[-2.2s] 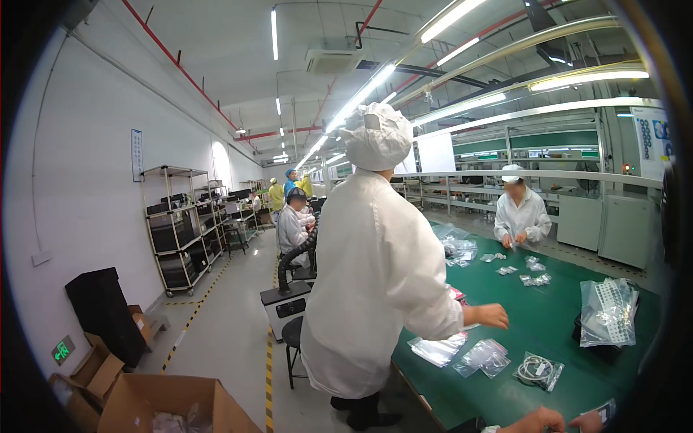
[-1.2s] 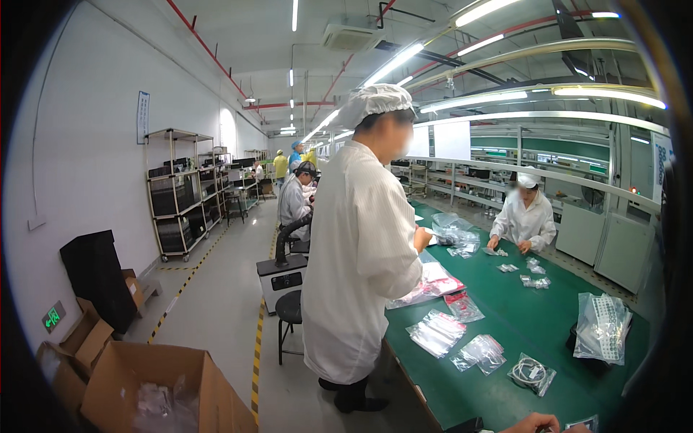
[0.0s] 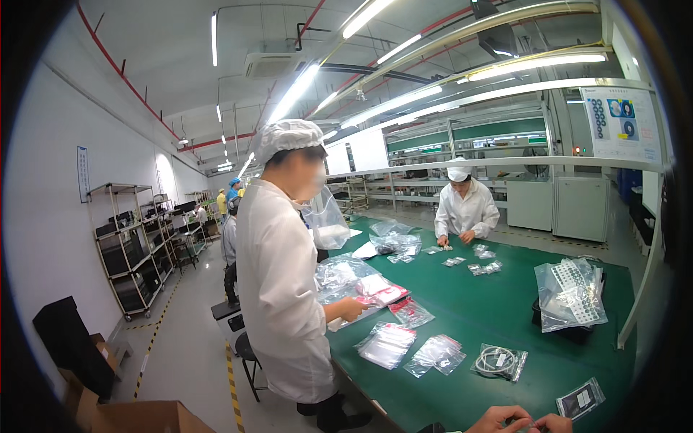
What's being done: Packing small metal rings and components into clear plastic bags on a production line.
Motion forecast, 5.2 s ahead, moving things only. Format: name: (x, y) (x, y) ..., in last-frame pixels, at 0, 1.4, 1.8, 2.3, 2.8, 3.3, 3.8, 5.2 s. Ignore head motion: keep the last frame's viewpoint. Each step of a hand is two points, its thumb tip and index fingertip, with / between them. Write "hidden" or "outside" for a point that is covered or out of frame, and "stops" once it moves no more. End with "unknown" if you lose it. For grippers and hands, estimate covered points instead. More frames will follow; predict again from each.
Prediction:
clear zip bag with black part and white label: hidden (541, 393) (516, 376) (500, 432) (517, 424) (517, 424) (517, 424) outside
clear zip bag with black part and white label: (580, 399) (580, 399) (580, 399) (565, 413) (553, 408) (558, 413) (548, 411) (507, 432)
left hand: (526, 422)/(524, 422) (546, 375)/(547, 372) (522, 336)/(520, 340) (531, 410)/(528, 403) (562, 389)/(565, 383) (567, 398)/(570, 394) (561, 379)/(562, 383) outside/(502, 414)
right hand: (530, 430)/(532, 429) (561, 397)/(563, 395) (603, 376)/(602, 380) (591, 400)/(591, 403) (577, 393)/(578, 391) (577, 399)/(580, 398) (576, 405)/(579, 405) (531, 424)/(536, 422)

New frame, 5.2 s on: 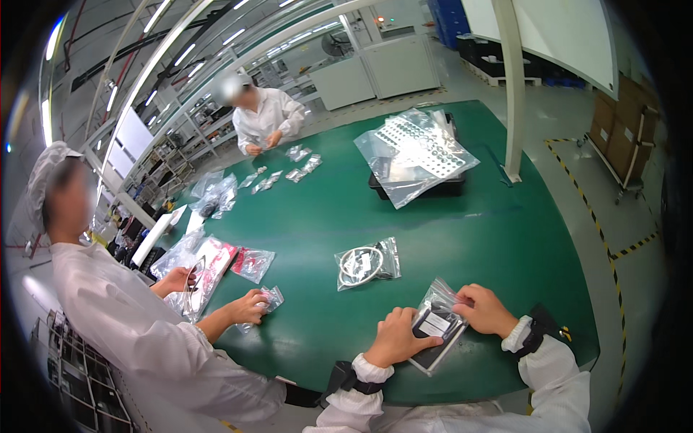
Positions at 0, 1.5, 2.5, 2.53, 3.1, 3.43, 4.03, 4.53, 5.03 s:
clear zip bag with black part and white label: (431, 355) (436, 288) (450, 267) stops
clear zip bag with black part and white label: (437, 322) (465, 281) (488, 264) (493, 262) (504, 252) (505, 255) (497, 274) (498, 266) (472, 274)
clear zip bag with coiled white cable: (367, 264) (378, 278) (393, 285) (393, 285) (386, 284) stops
left hand: (437, 340)/(414, 311) (399, 287)/(381, 280) (389, 277)/(370, 267) (386, 277)/(365, 267) (434, 298)/(418, 269) (459, 312)/(456, 286) (457, 311)/(451, 287) (458, 312)/(456, 291) (463, 314)/(450, 287)
right hand: (455, 309)/(460, 303) (472, 280)/(474, 268) (495, 263)/(502, 246) (499, 260)/(507, 242) (480, 282)/(495, 249) (501, 267)/(525, 241) (504, 260)/(513, 249) (510, 243)/(508, 247) (491, 270)/(501, 251)

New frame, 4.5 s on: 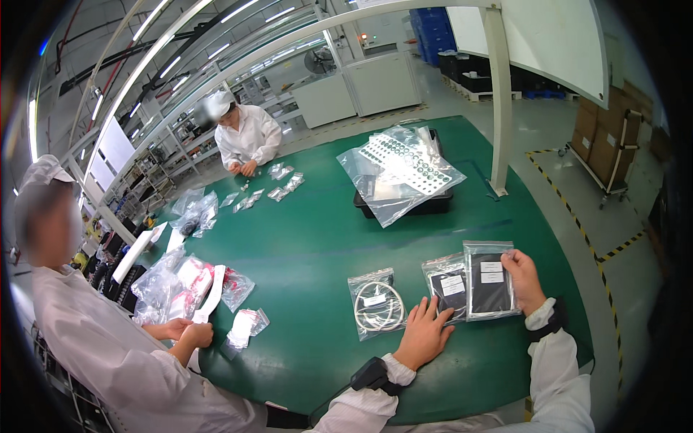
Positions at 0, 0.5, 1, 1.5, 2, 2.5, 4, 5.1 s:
clear zip bag with black part and white label: (489, 280) (464, 290) (459, 291) (461, 288) (498, 256) stops
clear zip bag with coiled white cable: (377, 304) (377, 304) (377, 304) (377, 304) (378, 293) (415, 297) hidden (419, 297)
left hand: (451, 328)/(448, 308) (457, 330)/(442, 304) (452, 328)/(442, 304) (454, 328)/(445, 304) (408, 310)/(378, 289) (438, 321)/(416, 290) unknown
right hand: (501, 257)/(499, 260) (483, 285)/(492, 265) (475, 288)/(477, 277) (473, 293)/(479, 265) (511, 263)/(516, 241) (461, 306)/(462, 283) unknown

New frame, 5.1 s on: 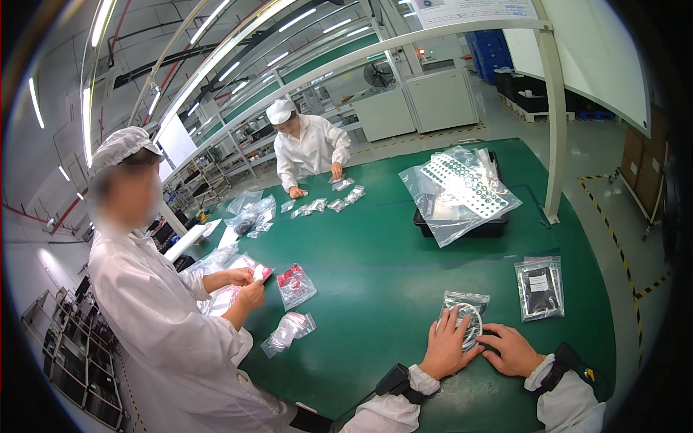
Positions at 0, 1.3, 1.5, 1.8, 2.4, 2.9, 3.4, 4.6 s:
clear zip bag with coiled white cable: (465, 318) (473, 312) (477, 313) (482, 314) (480, 306) (480, 311) (488, 308) (491, 302)
left hand: (480, 347)/(467, 314) (481, 332)/(471, 305) (484, 337)/(479, 312) (475, 332)/(466, 313) (476, 330)/(466, 306) (475, 330)/(467, 309) (477, 332)/(468, 312) (339, 357)/(327, 352)

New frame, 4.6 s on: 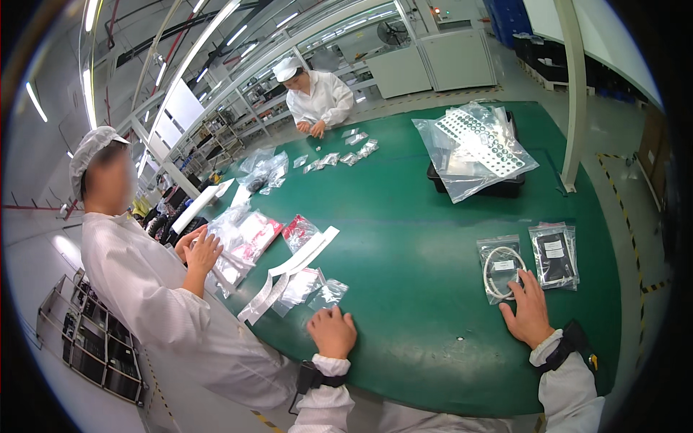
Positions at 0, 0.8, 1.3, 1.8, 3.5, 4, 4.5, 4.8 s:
small empty clear zip bag: (329, 296) (412, 292) (401, 276) (395, 259) (411, 264) stops
long white label strip: (288, 267) (288, 267) (288, 267) (288, 267) (283, 247) (319, 231) (376, 264) (380, 275)
left hand: (346, 316)/(335, 310) (420, 303)/(411, 286) (419, 273)/(413, 264) (418, 272)/(415, 264) (281, 259)/(277, 258) (316, 230)/(306, 232) (371, 268)/(344, 259) (362, 297)/(348, 287)

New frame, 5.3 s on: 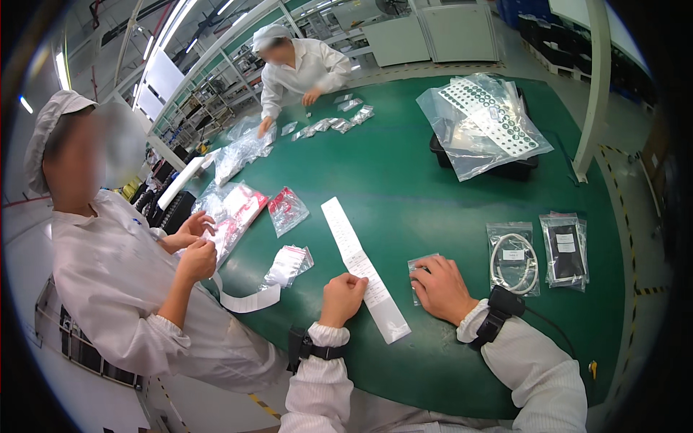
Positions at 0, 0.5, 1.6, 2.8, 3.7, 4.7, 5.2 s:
long white label strip: (363, 270) (364, 270) (407, 243) (380, 228) (348, 223) stops
left hand: (364, 279)/(358, 285) (389, 301)/(365, 268) (389, 255)/(388, 241) (381, 258)/(370, 242) (446, 261)/(443, 260) (444, 264)/(441, 261) (449, 271)/(446, 266)
right hand: (415, 285)/(414, 276) (428, 275)/(426, 260) (452, 258)/(449, 242) (416, 309)/(409, 285) (420, 316)/(417, 306) (416, 318)/(415, 310) (412, 335)/(416, 327)

